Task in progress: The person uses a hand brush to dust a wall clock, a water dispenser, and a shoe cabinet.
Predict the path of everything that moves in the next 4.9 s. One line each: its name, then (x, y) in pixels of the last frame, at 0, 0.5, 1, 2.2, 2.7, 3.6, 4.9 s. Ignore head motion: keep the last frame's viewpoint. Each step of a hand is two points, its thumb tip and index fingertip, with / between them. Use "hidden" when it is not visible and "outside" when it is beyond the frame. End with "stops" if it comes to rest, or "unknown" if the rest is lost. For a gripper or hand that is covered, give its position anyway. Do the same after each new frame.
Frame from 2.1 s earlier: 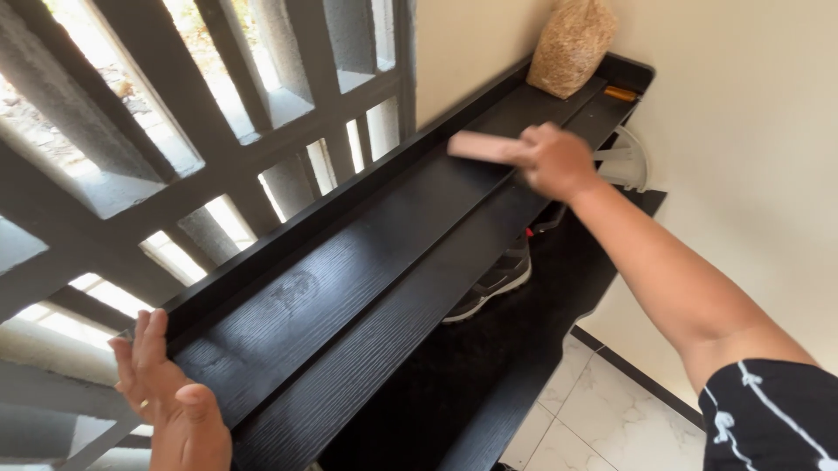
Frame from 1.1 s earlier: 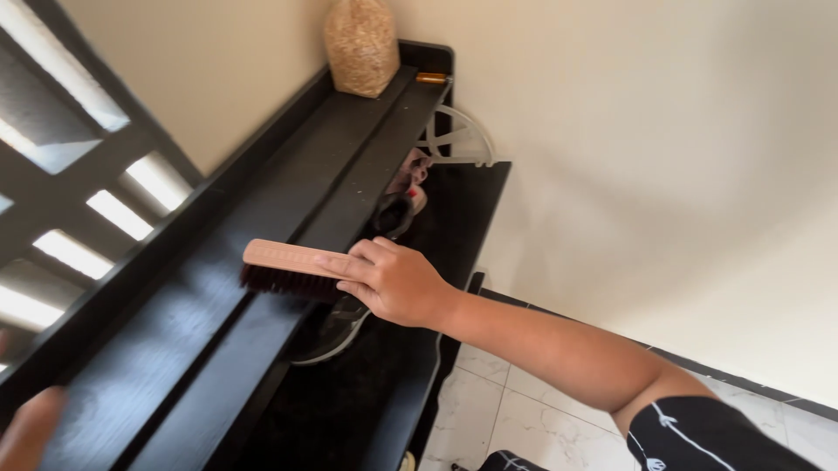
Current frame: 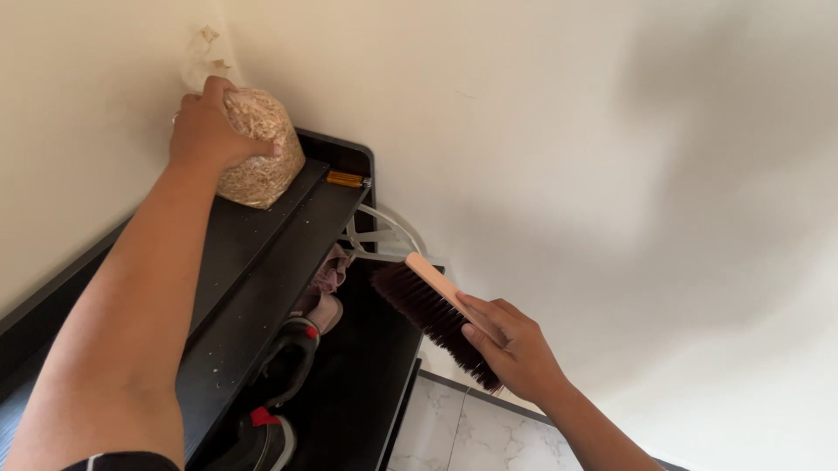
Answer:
hand brush with pink handle and dark bristles: (443, 315) (412, 330) outside outside (343, 262) (409, 259) (136, 328)
plastic bag of wood shavings: (257, 147) (145, 174) hidden outside stops
orange lighter: (347, 179) (347, 179) (347, 179) (347, 179) (347, 179) (322, 174) outside
left hand: (280, 154)/(230, 91) (139, 196)/(40, 106) unknown
right hand: (467, 327)/(459, 296) (443, 343)/(436, 306) outside/(301, 446) outside/(140, 462) (357, 286)/(349, 260) (429, 268)/(423, 241) (151, 336)/(121, 306)

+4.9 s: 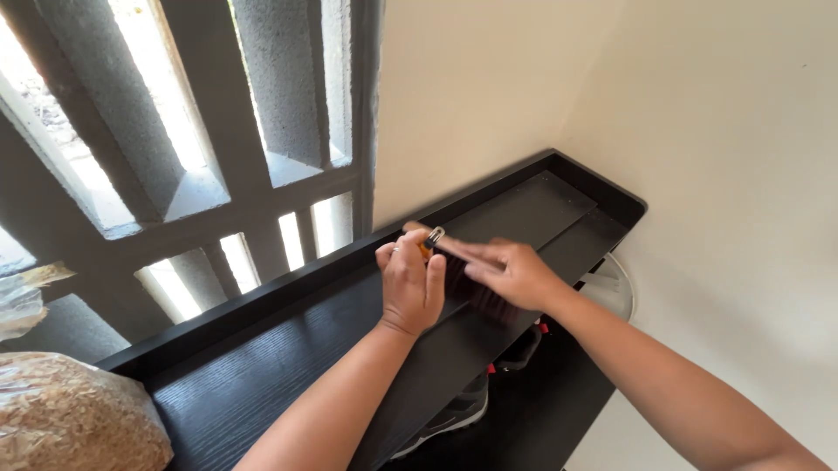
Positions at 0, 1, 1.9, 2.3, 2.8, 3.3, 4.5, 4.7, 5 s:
hand brush with pink handle and dark bristles: (465, 262) (549, 179) (614, 219) (659, 259) (600, 294) (536, 348) outside outside outside
orange lighter: (428, 243) (409, 233) (417, 235) (417, 234) (416, 234) (392, 227) (120, 459) outside outside
left hand: (436, 251)/(427, 232) (421, 239)/(414, 243) (428, 244)/(418, 236) (427, 244)/(418, 236) (426, 242)/(417, 238) (402, 229)/(400, 237) outside/(123, 454) outside outside
right hand: (474, 272)/(462, 243) (537, 183)/(559, 169) (621, 247)/(614, 220) (683, 262)/(652, 239) (637, 288)/(611, 261) (582, 344)/(561, 317) outside outside outside

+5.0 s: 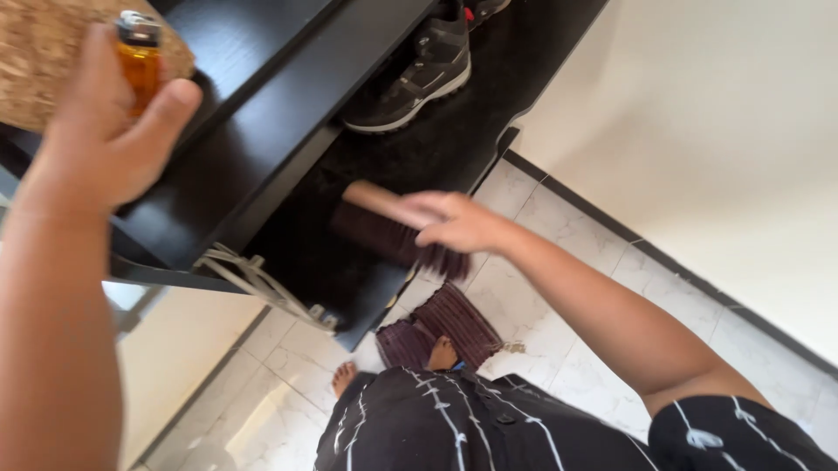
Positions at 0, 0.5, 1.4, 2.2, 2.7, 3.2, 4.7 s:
hand brush with pink handle and dark bristles: (397, 226) (366, 189) (351, 180) (481, 213) (402, 196) (325, 214) (430, 65)
orange lighter: (139, 59) (151, 62) (138, 94) (129, 81) (159, 82) (163, 107) (161, 137)
left hand: (188, 93)/(145, 72) (191, 102)/(165, 75) (173, 119)/(158, 90) (163, 110)/(144, 88) (186, 112)/(163, 99) (191, 137)/(162, 116) (192, 170)/(163, 132)
right hand: (419, 239)/(402, 199) (362, 216)/(361, 199) (355, 202)/(360, 188) (469, 233)/(470, 228) (390, 231)/(395, 221) (335, 235)/(323, 205) (438, 106)/(431, 84)

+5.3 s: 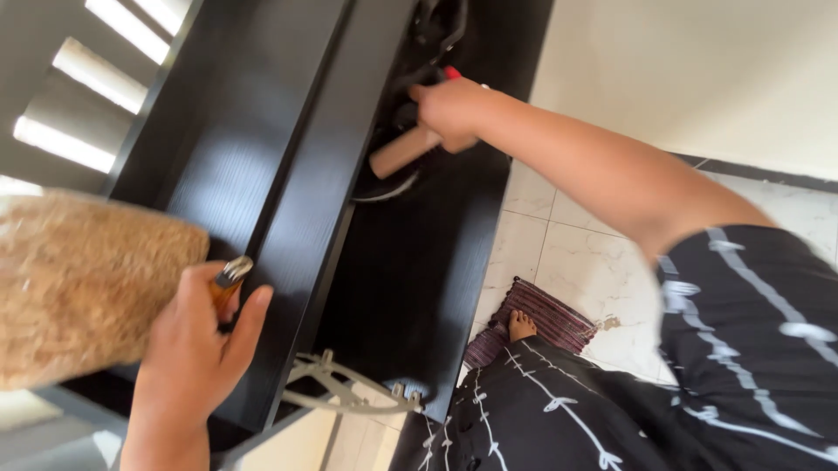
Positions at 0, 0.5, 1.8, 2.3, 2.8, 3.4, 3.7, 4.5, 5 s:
hand brush with pink handle and dark bristles: (407, 149) (365, 324) (438, 123) (426, 109) (364, 291) (424, 266) (409, 281) (463, 193) outside
orange lighter: (228, 285) (245, 271) (206, 283) (211, 282) (226, 279) (222, 290) (221, 293) (346, 303) (390, 81)
black sneaker with red heel tab: (399, 150) (392, 278) (389, 350) (389, 350) (389, 350) (389, 350) (389, 350) (389, 350) hidden
black sneaker with red heel tab: (436, 29) (436, 29) (436, 29) (443, 63) (414, 237) (398, 281) stops
left hand: (262, 294)/(223, 275) (280, 293)/(238, 275) (251, 293)/(206, 279) (248, 287)/(204, 275) (259, 296)/(221, 283) (253, 305)/(215, 292) (262, 311)/(222, 296) (378, 306)/(335, 287) (427, 88)/(393, 97)
right hand: (453, 140)/(435, 137) (421, 316)/(407, 305) (481, 124)/(454, 107) (471, 97)/(459, 88) (417, 280)/(412, 271) (453, 302)/(425, 258) (442, 314)/(428, 279) (459, 216)/(468, 188) (549, 10)/(549, 9)

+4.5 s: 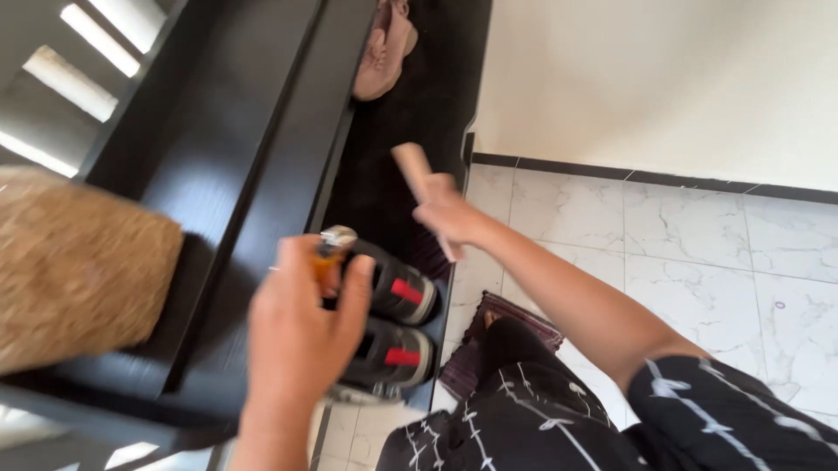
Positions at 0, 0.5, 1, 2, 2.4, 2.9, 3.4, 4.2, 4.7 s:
hand brush with pink handle and dark bristles: (426, 196) (484, 19) (472, 37) outside outside outside outside outside outside
orange lighter: (330, 259) (354, 85) (413, 25) (414, 45) hidden hidden hidden (453, 87) hidden
pair of pink sneakers: (385, 50) (385, 50) (378, 37) (409, 77) (420, 193) (423, 216) (425, 235) (455, 67) (454, 146)
left hand: (360, 259)/(318, 246) (387, 90)/(358, 99) (420, 35)/(408, 28) (412, 53)/(409, 42) (404, 200)/(402, 209) unknown
right hand: (424, 216)/(430, 192) (483, 44)/(483, 44) (480, 49)/(482, 56) outside (416, 122)/(402, 122) (428, 2)/outside outside outside (473, 4)/(469, 13)

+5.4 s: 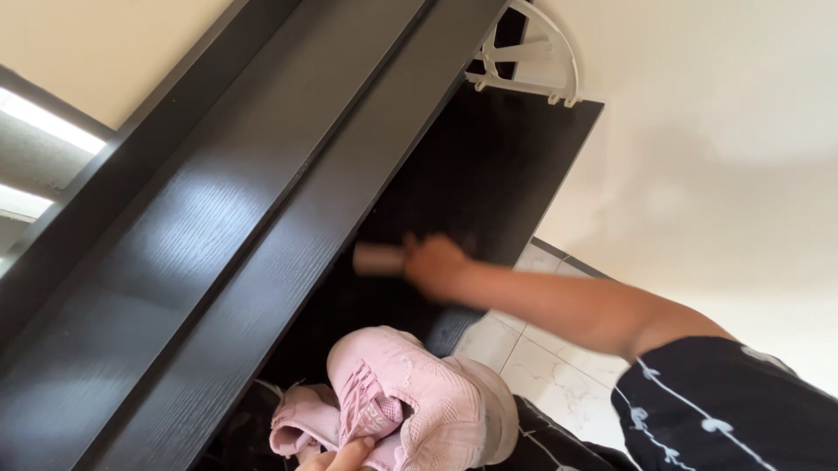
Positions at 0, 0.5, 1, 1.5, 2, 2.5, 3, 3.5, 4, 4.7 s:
hand brush with pink handle and dark bristles: (390, 262) (573, 292) (579, 209) (468, 167) (560, 230) (531, 225) (526, 223) (537, 239) (488, 258) (388, 348)
orange lighter: hidden (435, 362) (467, 248) (434, 256) (437, 359) (404, 358) (430, 357) (453, 369) (394, 450) outside
black sneaker with red heel tab: hidden outside outside outside outside outside outside outside outside (312, 444)
pair of pink sneakers: (399, 403) (449, 307) (446, 232) (422, 230) (413, 227) stops
black tilt-out shoe cabinet door: (432, 249) (432, 249) (432, 249) (432, 249) (397, 336) (409, 344) (379, 363) (384, 369) (365, 384) (351, 429)
left hand: (361, 445)/(358, 445) (426, 352)/(421, 343) (449, 244)/(460, 232) (437, 261)/(430, 246) (435, 387)/(424, 361) (408, 376)/(388, 360) (412, 369)/(410, 366) (433, 376)/(433, 365) outside/(379, 468) outside
right hand: (426, 276)/(424, 265) (635, 336)/(632, 343) (545, 283)/(556, 228) (474, 216)/(461, 207) (517, 266)/(528, 254) (485, 264)/(493, 254) (479, 258)/(493, 252) (493, 281)/(505, 262) (482, 315)/(475, 303) (397, 409)/(392, 405)

